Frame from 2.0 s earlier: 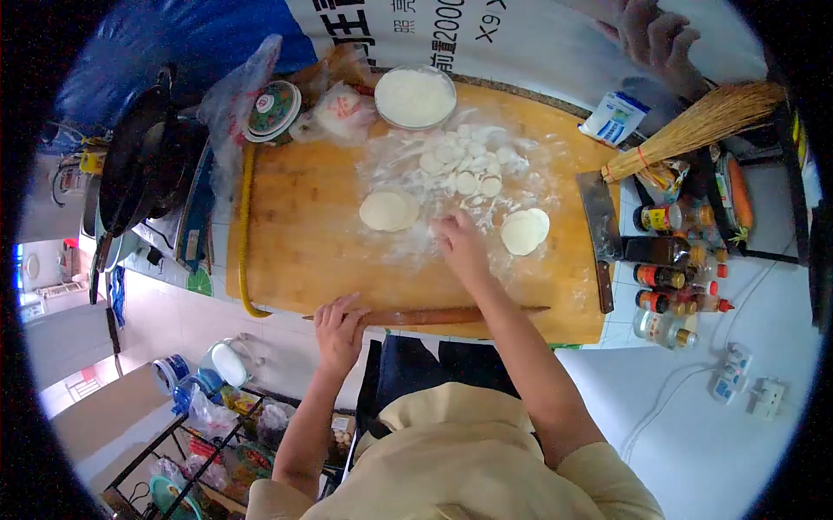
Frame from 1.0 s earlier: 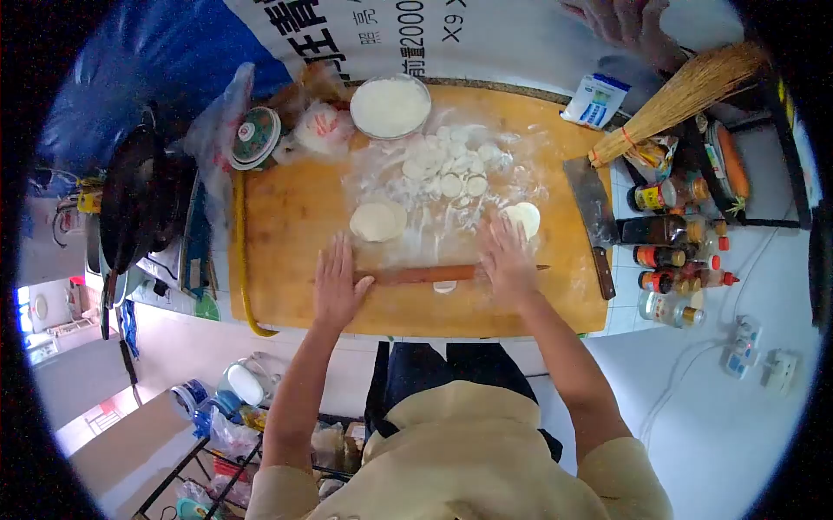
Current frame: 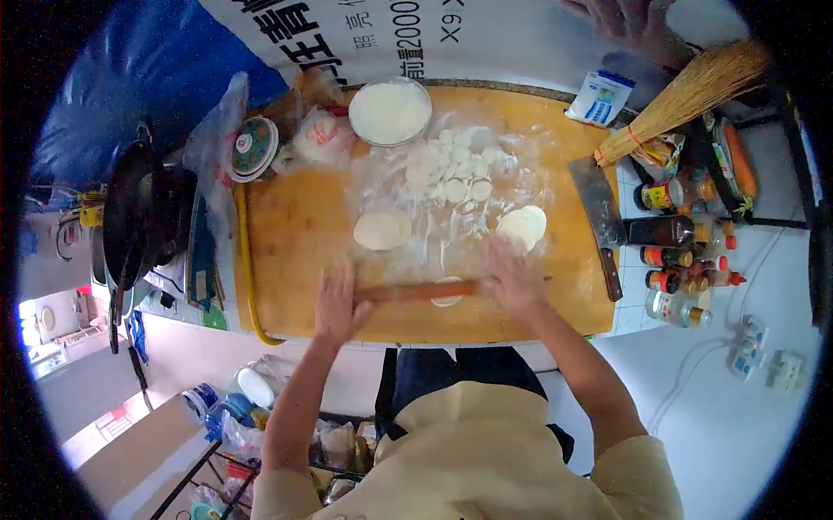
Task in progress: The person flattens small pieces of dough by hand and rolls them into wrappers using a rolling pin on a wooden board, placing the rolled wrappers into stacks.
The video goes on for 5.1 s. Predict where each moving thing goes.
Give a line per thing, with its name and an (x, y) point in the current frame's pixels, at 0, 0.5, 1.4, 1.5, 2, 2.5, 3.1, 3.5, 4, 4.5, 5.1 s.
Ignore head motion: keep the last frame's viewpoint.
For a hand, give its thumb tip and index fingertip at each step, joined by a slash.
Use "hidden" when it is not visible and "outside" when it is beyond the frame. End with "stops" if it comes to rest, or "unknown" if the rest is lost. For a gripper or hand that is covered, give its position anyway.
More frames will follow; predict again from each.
wooden rolling pin: (427, 291) (423, 287) (424, 299) (423, 313) (419, 316) (435, 328) (431, 332) (434, 334) (435, 305) (435, 288) (429, 295)
small round dough piece: (446, 291) (446, 291) (446, 291) (448, 316) (446, 318) (517, 234) stops
small round dough piece: (480, 190) (480, 190) (480, 190) (480, 190) (480, 190) (480, 190) (466, 235) (425, 272) (454, 302) stops
left hand: (369, 308)/(348, 264) (367, 291)/(344, 247) (362, 303)/(352, 265) (362, 322)/(359, 296) (354, 329)/(354, 312) (371, 336)/(370, 323) (372, 344)/(369, 331) (375, 344)/(374, 331) (373, 317)/(366, 298) (380, 282)/(352, 244) (377, 311)/(354, 267)
right hand: (488, 287)/(487, 253) (490, 279)/(495, 242) (492, 301)/(490, 264) (486, 324)/(486, 287) (462, 326)/(442, 304) (533, 228)/(528, 223) (477, 243)/(475, 235) (439, 270)/(432, 254) (510, 286)/(505, 262) (505, 273)/(511, 240) (494, 295)/(497, 256)

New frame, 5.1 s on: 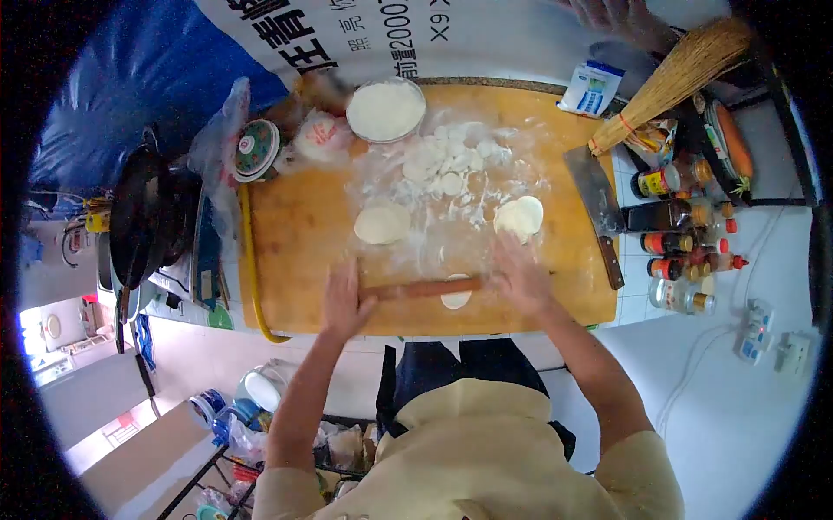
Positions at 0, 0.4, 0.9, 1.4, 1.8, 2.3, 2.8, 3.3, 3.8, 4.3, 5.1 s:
wooden rolling pin: (429, 287) (428, 282) (429, 291) (427, 309) (426, 308) (417, 280) (416, 281) (418, 296) (426, 317) (427, 321) (431, 324)
small round dough piece: (456, 292) (456, 292) (456, 292) (456, 292) (456, 292) (456, 292) (456, 292) (456, 292) (441, 292) (512, 221) (516, 219)
left hand: (379, 305)/(355, 261) (376, 296)/(351, 253) (371, 303)/(351, 259) (369, 331)/(353, 288) (369, 339)/(357, 299) (362, 291)/(337, 252) (357, 278)/(331, 239) (357, 307)/(351, 274) (358, 326)/(359, 318) (360, 333)/(360, 325) (367, 333)/(365, 325)
right hand: (494, 284)/(495, 246) (495, 277)/(498, 239) (499, 285)/(501, 247) (494, 310)/(487, 272) (489, 311)/(482, 273) (483, 275)/(483, 235) (483, 277)/(484, 237) (484, 298)/(481, 264) (455, 280)/(451, 267) (533, 208)/(533, 201) (470, 230)/(469, 211)

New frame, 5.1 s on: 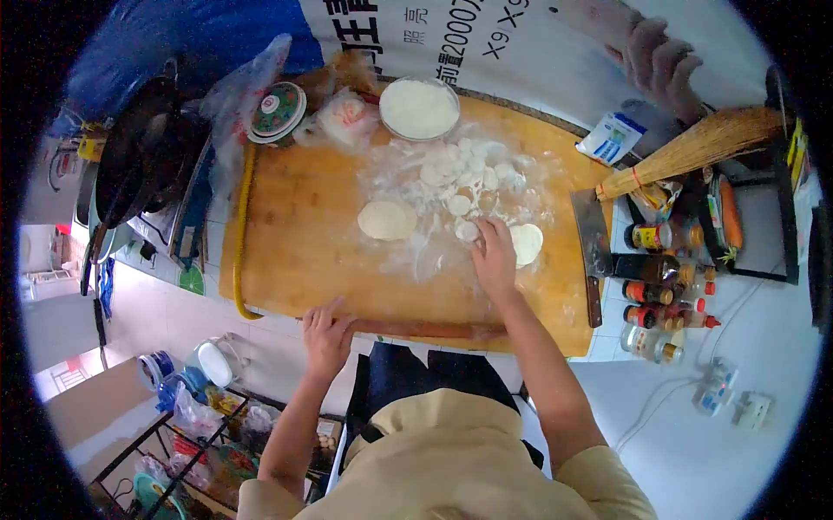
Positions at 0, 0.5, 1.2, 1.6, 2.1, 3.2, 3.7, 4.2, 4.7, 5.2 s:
wooden rolling pin: (416, 329) (419, 312) (425, 282) (420, 294) (415, 292) (406, 302) (408, 277) (407, 294) (404, 310) (407, 315)
small round dough piece: (466, 231) (443, 289) stops
left hand: (350, 327)/(349, 319) (348, 309)/(352, 296) (367, 274)/(353, 230) (360, 299)/(351, 250) (353, 305)/(344, 258) (344, 313)/(336, 268) (344, 272)/(330, 227) (343, 300)/(333, 255) (337, 328)/(334, 282) (332, 313)/(331, 300)
right hand: (473, 245)/(477, 227) (477, 301)/(481, 279) (491, 288)/(499, 252) (487, 306)/(492, 271) (475, 301)/(480, 263) (470, 307)/(473, 269) (467, 281)/(473, 241) (469, 307)/(473, 270) (464, 328)/(466, 291) (454, 320)/(461, 287)

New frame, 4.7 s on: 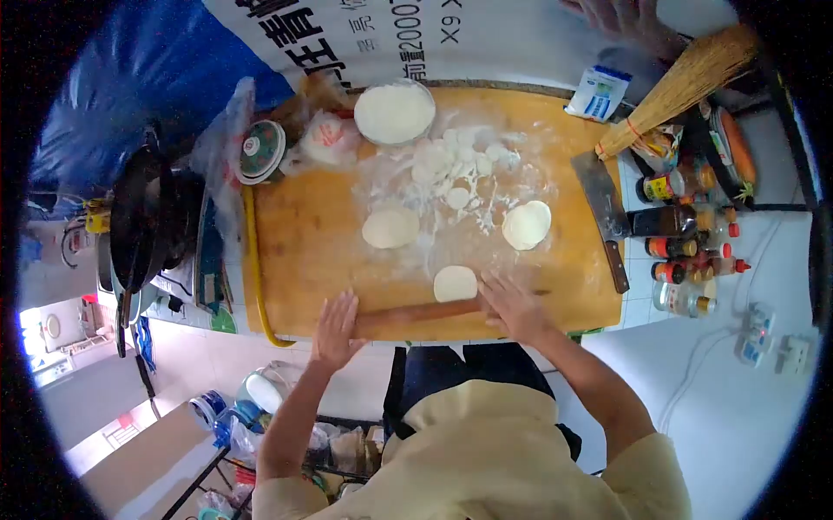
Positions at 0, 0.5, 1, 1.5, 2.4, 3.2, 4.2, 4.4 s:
wooden rolling pin: (424, 312) (427, 316) (433, 323) (434, 325) (438, 318) (441, 304) (434, 298) (430, 302)
small round dough piece: (456, 285) (456, 285) (459, 278) (524, 229) stops
small round dough piece: (457, 198) (457, 198) (457, 198) (454, 197) (458, 289) stops
left hand: (365, 340)/(352, 298) (357, 327)/(352, 316) (359, 337)/(356, 329) (366, 340)/(364, 331) (364, 328)/(363, 321) (381, 321)/(364, 277) (374, 313)/(352, 273) (373, 325)/(356, 284)
right hand: (486, 318)/(481, 281) (474, 313)/(474, 279) (468, 275)/(472, 267) (462, 198)/(464, 185) (485, 294)/(478, 276) (507, 302)/(505, 272) (501, 295)/(499, 258) (498, 298)/(494, 262)

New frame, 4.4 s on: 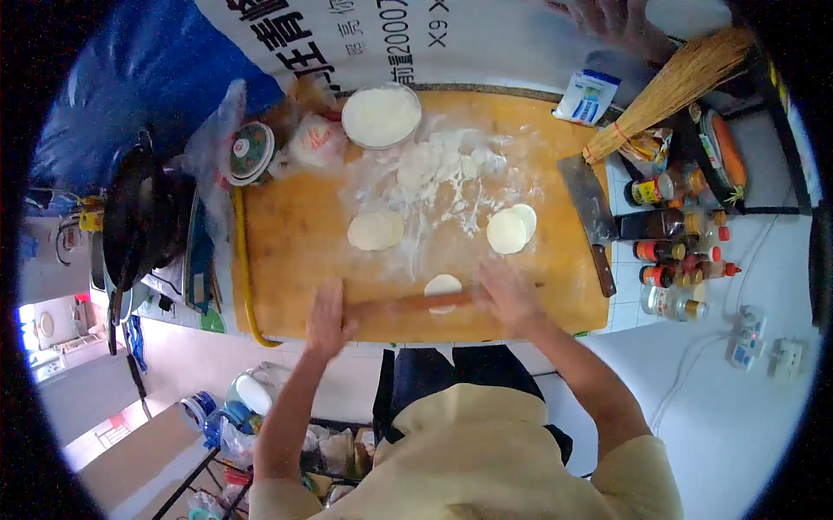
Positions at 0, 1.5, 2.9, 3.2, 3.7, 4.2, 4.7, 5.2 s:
wooden rolling pin: (414, 304) (406, 304) (402, 282) (400, 285) (414, 322) (421, 325) stops
small round dough piece: (442, 292) (442, 292) (442, 292) (442, 292) (434, 287) (464, 264) (506, 231) (506, 231)
left hand: (359, 326)/(342, 285) (346, 324)/(332, 282) (341, 282)/(318, 243) (342, 297)/(321, 259) (344, 339)/(343, 327) (351, 345)/(348, 334) (356, 343)/(354, 334) (360, 350)/(356, 342)
right hand: (483, 301)/(479, 265) (478, 306)/(473, 268) (468, 281)/(462, 245) (464, 280)/(458, 239) (451, 288)/(455, 262) (480, 261)/(482, 256) (493, 181)/(491, 171) (459, 217)/(457, 201)

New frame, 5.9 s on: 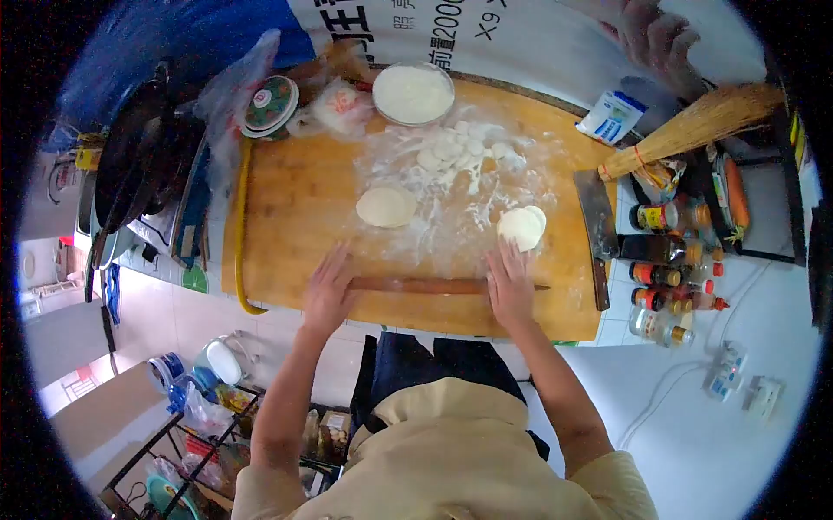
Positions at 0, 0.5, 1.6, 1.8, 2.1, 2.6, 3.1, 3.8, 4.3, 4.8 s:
wooden rolling pin: (424, 285) (426, 282) (419, 295) (421, 269) (419, 283) (419, 263) (411, 305) (422, 314) stops
small round dough piece: (459, 246) (450, 280) (450, 280) (450, 280) (450, 280) (448, 269) (443, 283) (517, 227) stops
left hand: (358, 286)/(353, 267) (371, 278)/(355, 232) (354, 314)/(346, 264) (359, 268)/(345, 220) (353, 288)/(342, 241) (354, 253)/(342, 206) (346, 307)/(343, 293) (353, 320)/(351, 308) (362, 329)/(355, 317) (363, 330)/(355, 321)
right hand: (491, 274)/(488, 253) (488, 285)/(495, 252) (482, 308)/(488, 269) (482, 283)/(488, 241) (475, 302)/(484, 261) (478, 268)/(491, 229) (453, 293)/(464, 264) (540, 214)/(546, 200) (453, 187)/(449, 163) (428, 189)/(422, 169)

